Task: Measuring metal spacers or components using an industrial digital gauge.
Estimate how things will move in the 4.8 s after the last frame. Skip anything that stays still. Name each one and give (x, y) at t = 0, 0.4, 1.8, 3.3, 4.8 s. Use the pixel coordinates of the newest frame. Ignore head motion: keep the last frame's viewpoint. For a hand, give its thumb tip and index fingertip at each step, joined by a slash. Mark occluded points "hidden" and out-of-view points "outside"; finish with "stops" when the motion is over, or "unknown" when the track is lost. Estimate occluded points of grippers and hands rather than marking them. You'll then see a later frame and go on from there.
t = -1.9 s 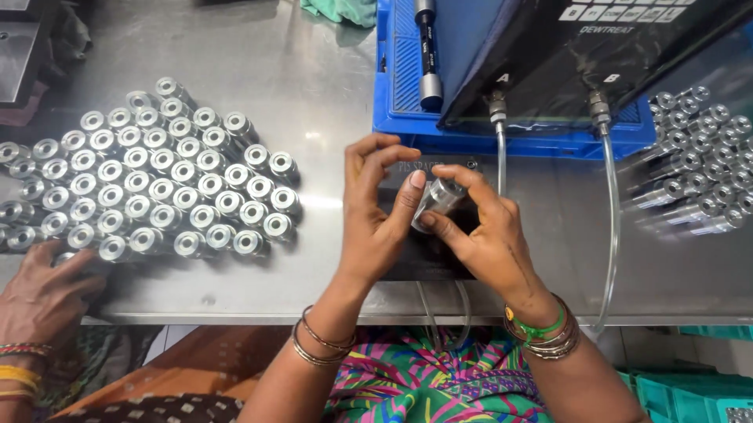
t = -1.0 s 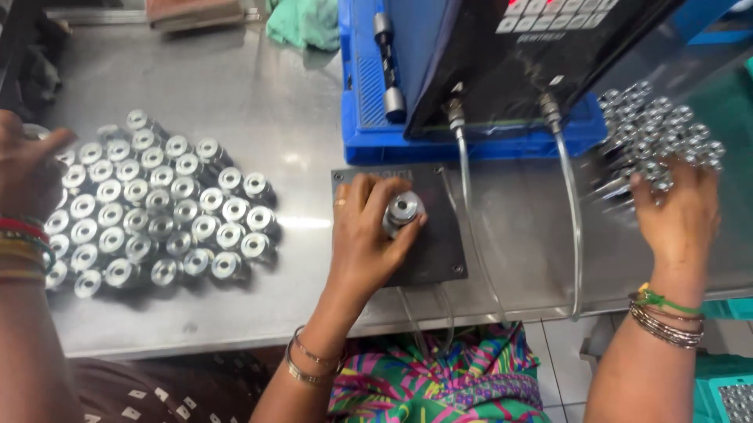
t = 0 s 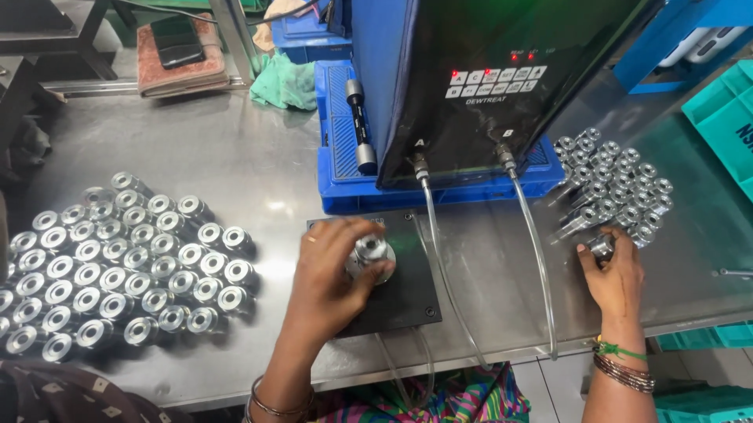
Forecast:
steel cylindrical spacer: (371, 249) (259, 199) (255, 239) stops
steel cylindrical spacer: (600, 247) (594, 247) (355, 270) (379, 258) (254, 248)
steel cylindrical spacer: hidden hidden hidden (531, 215) (381, 253)
left hand: (388, 263)/(375, 227) (286, 204)/(262, 178) (317, 247)/(328, 235) (400, 257)/(371, 251) (377, 291)/(389, 275)
right hand: (579, 247)/(606, 229) (576, 248)/(600, 230) (358, 284)/(344, 243) (521, 229)/(536, 209) (549, 227)/(572, 204)

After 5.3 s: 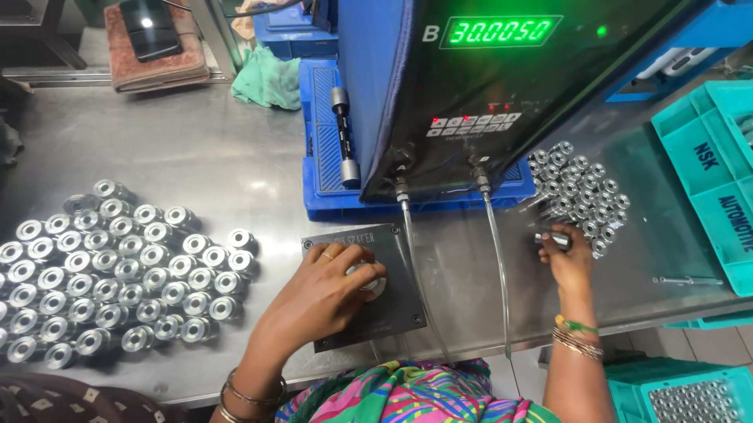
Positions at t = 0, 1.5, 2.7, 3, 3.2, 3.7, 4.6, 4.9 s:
steel cylindrical spacer: (372, 283) (207, 232) stops
steel cylindrical spacer: (554, 240) (356, 273) (367, 278) (358, 283) (295, 210) (271, 213) (228, 218) (228, 218)
steel cylindrical spacer: hidden hidden (535, 231) (534, 233) (410, 264) (328, 281) (351, 281) (351, 280)
left hand: (371, 298)/(379, 267) (351, 227)/(339, 224) (375, 294)/(372, 266) (380, 277)/(356, 269) (327, 203)/(299, 198) (270, 199)/(244, 200) (377, 286)/(360, 266) (365, 301)/(375, 287)
right hand: (544, 236)/(554, 228) (355, 303)/(345, 259) (521, 228)/(538, 214) (524, 229)/(541, 207) (411, 271)/(414, 236) (340, 298)/(324, 262) (546, 230)/(569, 211) (552, 262)/(601, 238)

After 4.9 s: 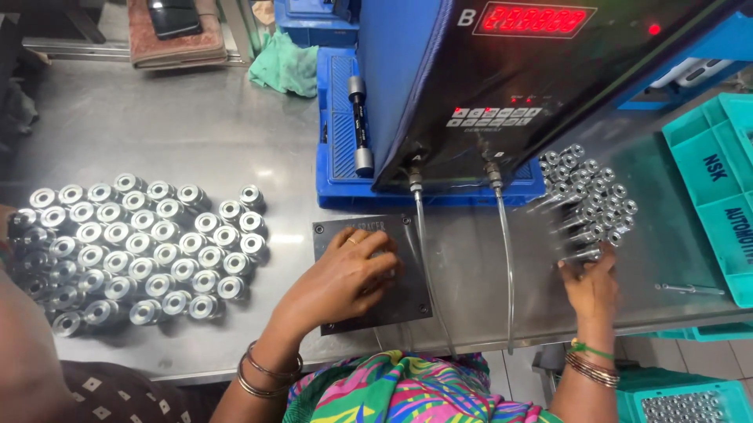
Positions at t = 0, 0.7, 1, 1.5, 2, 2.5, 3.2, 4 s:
steel cylindrical spacer: (379, 262) (378, 261) (348, 214) (254, 174) (255, 180) stops
steel cylindrical spacer: (585, 254) (568, 249) (459, 254) (364, 262) (381, 258) (377, 257) (369, 254) (325, 260)
steel cylindrical spacer: hidden hidden hidden hidden hidden (576, 234) (564, 246) hidden
left hand: (385, 286)/(396, 273) (398, 272)/(371, 253) (374, 216)/(345, 204) (274, 177)/(250, 172) (409, 274)/(381, 251) (375, 305)/(400, 284) (385, 286)/(384, 234) (335, 303)/(348, 235)
right hand: (561, 264)/(611, 243) (555, 248)/(572, 235) (449, 265)/(458, 234) (363, 277)/(354, 243) (508, 209)/(516, 194) (559, 240)/(589, 221) (545, 243)/(561, 233) (363, 278)/(363, 250)

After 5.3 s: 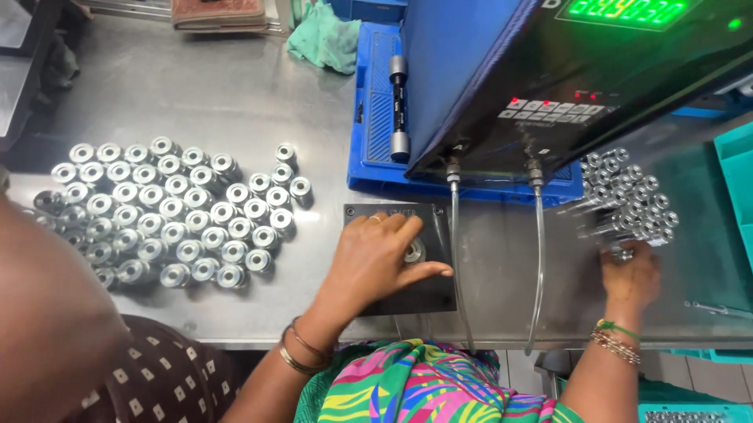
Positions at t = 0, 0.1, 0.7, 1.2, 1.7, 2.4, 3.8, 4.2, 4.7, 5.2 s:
steel cylindrical spacer: (413, 250) (416, 247) (404, 253) (375, 241) (332, 216) (296, 206) (303, 211) stops
steel cylindrical spacer: (621, 251) (623, 252) (536, 240) (468, 247) (385, 255) (382, 249) (406, 257) (318, 220) (310, 225) (302, 229)
steel cylindrical spacer: hidden hidden hidden hidden hidden hidden (607, 247) (612, 257) (402, 259) (392, 250)
left hand: (439, 260)/(403, 232) (443, 260)/(409, 240) (432, 269)/(402, 240) (352, 287)/(368, 219) (335, 228)/(325, 203) (322, 206)/(298, 195) (424, 272)/(403, 245) (352, 220)/(323, 209) (305, 241)/(296, 224) (364, 212)/(349, 202)
right hand: (605, 250)/(629, 248) (605, 251)/(626, 249) (525, 243)/(537, 224) (400, 261)/(393, 226) (380, 271)/(369, 237) (382, 269)/(372, 231) (588, 248)/(619, 239) (598, 246)/(613, 240) (397, 270)/(398, 238) (392, 276)/(382, 234)

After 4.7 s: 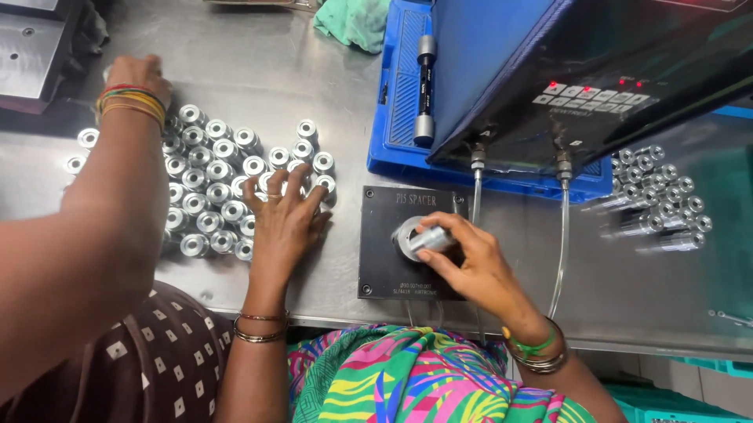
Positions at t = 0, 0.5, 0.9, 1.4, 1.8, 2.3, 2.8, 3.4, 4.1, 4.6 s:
steel cylindrical spacer: (341, 196) (332, 200) (325, 203) (325, 203) (325, 203) hidden hidden hidden hidden hidden
steel cylindrical spacer: (431, 240) (421, 230) (439, 231) (441, 234) (443, 234) (366, 201) (314, 235) hidden hidden hidden
steel cylindrical spacer: hidden hidden hidden (645, 224) (643, 225) (642, 229) (427, 225) (417, 233) (448, 236) (445, 232)
left hand: (329, 214)/(321, 196) (396, 188)/(381, 176) (448, 249)/(441, 223) (457, 253)/(449, 224) (460, 247)/(440, 223) (399, 212)/(374, 195) (336, 236)/(318, 220) (321, 205)/(285, 178) (460, 247)/(446, 227) (463, 246)/(441, 220)
right hand: (425, 251)/(428, 218) (418, 256)/(412, 212) (636, 227)/(680, 208) (620, 229)/(667, 218) (622, 226)/(657, 225) (626, 235)/(663, 216) (423, 244)/(434, 201) (418, 259)/(421, 209) (647, 246)/(706, 229) (655, 238)/(695, 232)

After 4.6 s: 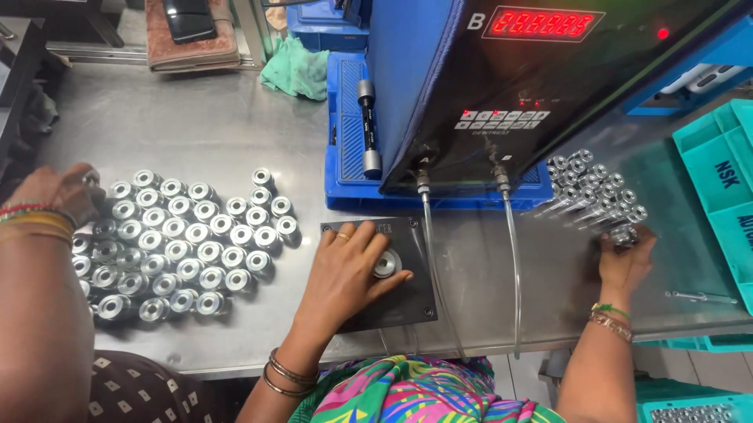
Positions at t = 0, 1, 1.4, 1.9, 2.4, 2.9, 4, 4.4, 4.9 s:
steel cylindrical spacer: (385, 263) (268, 286) (273, 280) (280, 273) (280, 273) hidden hidden hidden hidden
steel cylindrical spacer: (621, 237) (375, 266) (370, 269) (390, 259) (385, 265) (310, 252) (266, 275) stops
bunch of steel spacers: (174, 247) (174, 247) (174, 247) (174, 247) (174, 247) (174, 247) (117, 251) (110, 213) (96, 213)
left hand: (407, 274)/(384, 253) (292, 280)/(268, 277) (300, 255)/(283, 247) (400, 273)/(391, 259) (410, 273)/(383, 253) (334, 244)/(304, 243) (229, 265)/(171, 250) (186, 223)/(121, 225) (261, 231)/(218, 215)
right hand: (605, 237)/(636, 226) (366, 284)/(365, 247) (372, 296)/(366, 253) (574, 227)/(587, 200) (563, 216)/(571, 183) (554, 213)/(572, 187) (540, 220)/(559, 200) stops

